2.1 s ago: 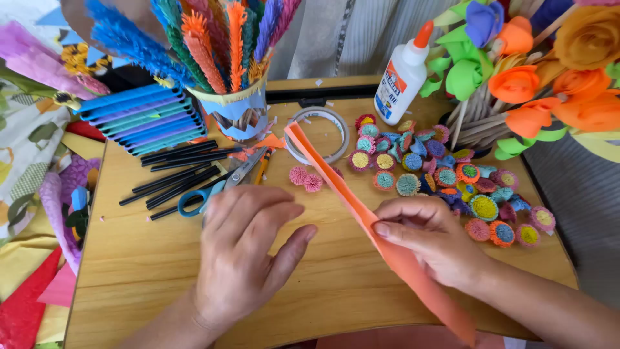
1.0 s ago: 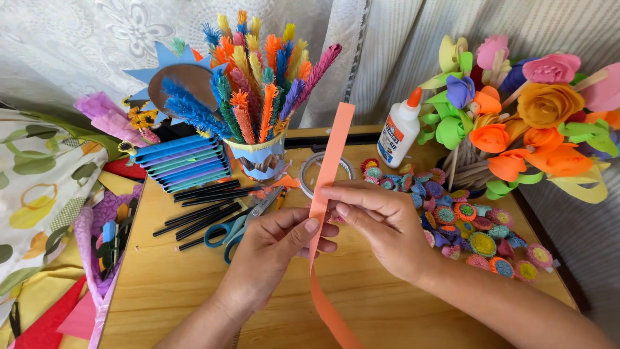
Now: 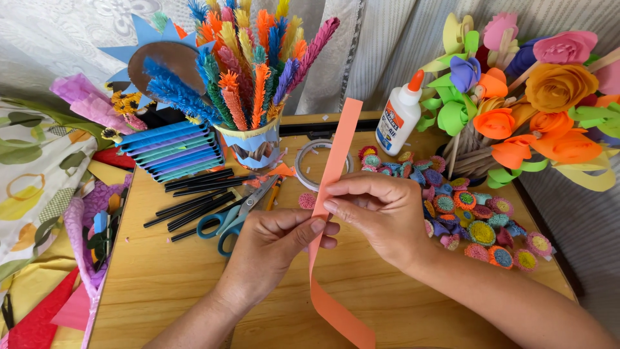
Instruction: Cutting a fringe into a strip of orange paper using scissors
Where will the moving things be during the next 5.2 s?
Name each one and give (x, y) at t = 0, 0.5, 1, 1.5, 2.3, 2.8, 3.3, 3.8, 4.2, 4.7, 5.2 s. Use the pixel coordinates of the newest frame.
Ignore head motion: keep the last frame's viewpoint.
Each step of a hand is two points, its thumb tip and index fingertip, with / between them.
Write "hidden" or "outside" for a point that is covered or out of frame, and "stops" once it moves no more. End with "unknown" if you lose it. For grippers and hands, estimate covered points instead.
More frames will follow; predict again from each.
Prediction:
orange paper strip: (317, 228) (317, 224) (320, 217) (321, 217) (321, 214) (326, 209) (331, 198) (333, 193) (334, 184) (341, 177) (342, 174)
left hand: (322, 224)/(336, 222) (321, 219)/(334, 226) (322, 227)/(336, 223) (323, 226)/(337, 223) (325, 228)/(333, 229) (326, 232)/(335, 228) (330, 239)/(336, 234) (330, 239)/(332, 235) (331, 237)/(330, 243) (328, 241)/(330, 235) (330, 242)/(331, 235)
right hand: (329, 205)/(329, 192) (325, 207)/(327, 194) (328, 204)/(324, 194) (328, 204)/(325, 193) (326, 206)/(324, 195) (329, 203)/(328, 196) (329, 202)/(328, 191) (329, 203)/(327, 192) (326, 211)/(323, 203) (328, 205)/(328, 197) (325, 209)/(327, 196)

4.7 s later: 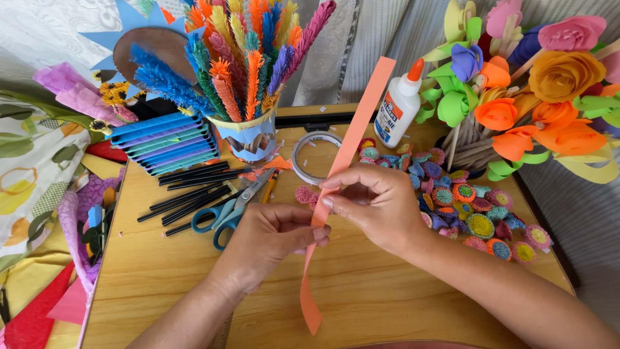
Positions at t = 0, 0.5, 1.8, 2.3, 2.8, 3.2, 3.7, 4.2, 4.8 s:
orange paper strip: (339, 170) (340, 166) (343, 158) (342, 154) (344, 151) (343, 147) (350, 141) (363, 126) (377, 118)
left hand: (326, 235)/(328, 228) (327, 236)/(328, 228) (321, 227)/(328, 226) (324, 233)/(327, 227) (325, 231)/(326, 230) (322, 227)/(325, 232) (322, 228)/(325, 232) (324, 232)/(325, 236) (319, 221)/(326, 228)
right hand: (325, 198)/(325, 190) (323, 202)/(324, 189) (325, 200)/(320, 184) (324, 203)/(316, 180) (328, 202)/(316, 182) (316, 217)/(316, 208) (323, 203)/(322, 190) (326, 200)/(330, 199) (327, 197)/(327, 192)

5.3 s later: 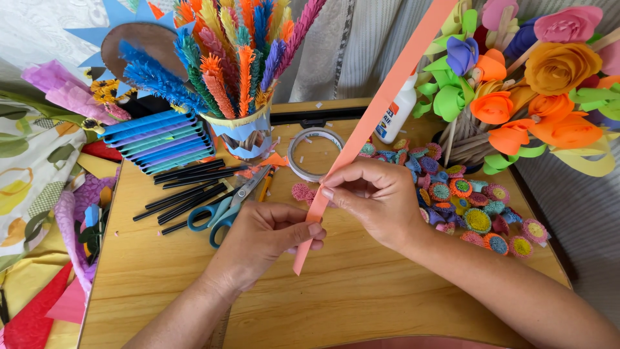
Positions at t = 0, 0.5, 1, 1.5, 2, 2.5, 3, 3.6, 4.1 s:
orange paper strip: (377, 110) (379, 109) (372, 110) (381, 104) (381, 104) (363, 100) (355, 99) stops
right hand: (324, 191)/(325, 187) (323, 192)/(325, 187) (313, 212)/(310, 203) (319, 203)/(316, 187) (319, 202)/(316, 188) (318, 207)/(315, 202) (322, 204)/(319, 195) (322, 202)/(319, 191) (325, 199)/(322, 189)

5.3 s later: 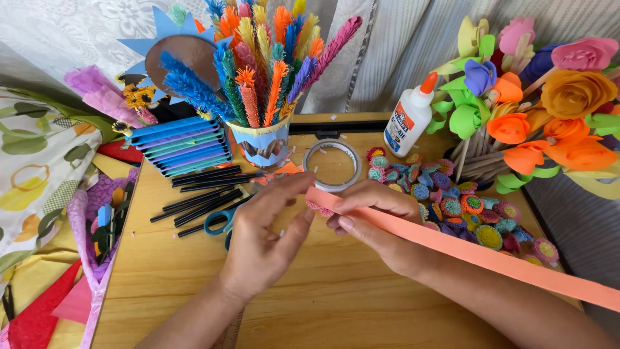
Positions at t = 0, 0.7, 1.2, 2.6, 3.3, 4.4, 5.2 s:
orange paper strip: (470, 252) (468, 207) (406, 215) (365, 210) (467, 235) (475, 230) (491, 226)
blue-handled scissors: (231, 217) (231, 217) (231, 217) (231, 217) (231, 217) (245, 207) (328, 207)
left hand: (309, 210)/(312, 178) (315, 210)/(317, 206) (309, 212)/(313, 208) (308, 210)/(307, 200) (315, 211)/(312, 210) (233, 234)/(223, 220) (330, 250)/(322, 213)
right hand: (343, 219)/(337, 211) (348, 214)/(348, 205) (348, 217)/(337, 217) (352, 209)/(343, 206) (348, 212)/(343, 212) (353, 194)/(343, 186) (365, 188)/(367, 177)

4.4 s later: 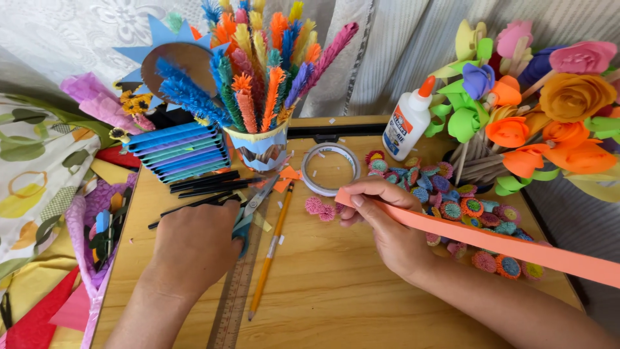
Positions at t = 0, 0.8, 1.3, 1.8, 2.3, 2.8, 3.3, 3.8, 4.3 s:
orange paper strip: (480, 237) (495, 233) (492, 227) (490, 227) (491, 229) stops
blue-handled scissors: (247, 212) (331, 214) (335, 221) (336, 222) (336, 223) (338, 224) stops
left hand: (235, 240)/(224, 225) (332, 256)/(324, 219) (338, 268)/(330, 232) (333, 270)/(334, 225) (335, 272)/(335, 234) (328, 274)/(337, 238) (334, 273)/(334, 245) (338, 275)/(335, 247) (327, 277)/(329, 252)
right hand: (355, 200)/(345, 192) (368, 193)/(369, 182) (365, 205)/(367, 194) stops

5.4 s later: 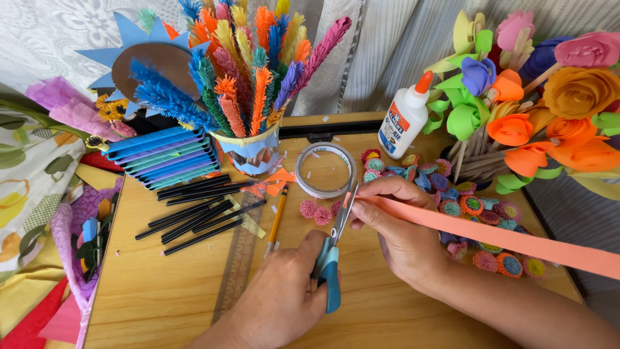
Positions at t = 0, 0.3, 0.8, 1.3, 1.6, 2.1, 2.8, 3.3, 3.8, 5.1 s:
left hand: (325, 282)/(324, 263) (337, 281)/(324, 264) (338, 282)/(327, 263) (335, 282)/(325, 264) (321, 283)/(323, 259) (334, 280)/(326, 260) (321, 283)/(324, 257) (319, 282)/(323, 255) (317, 283)/(323, 254) (330, 282)/(326, 266)

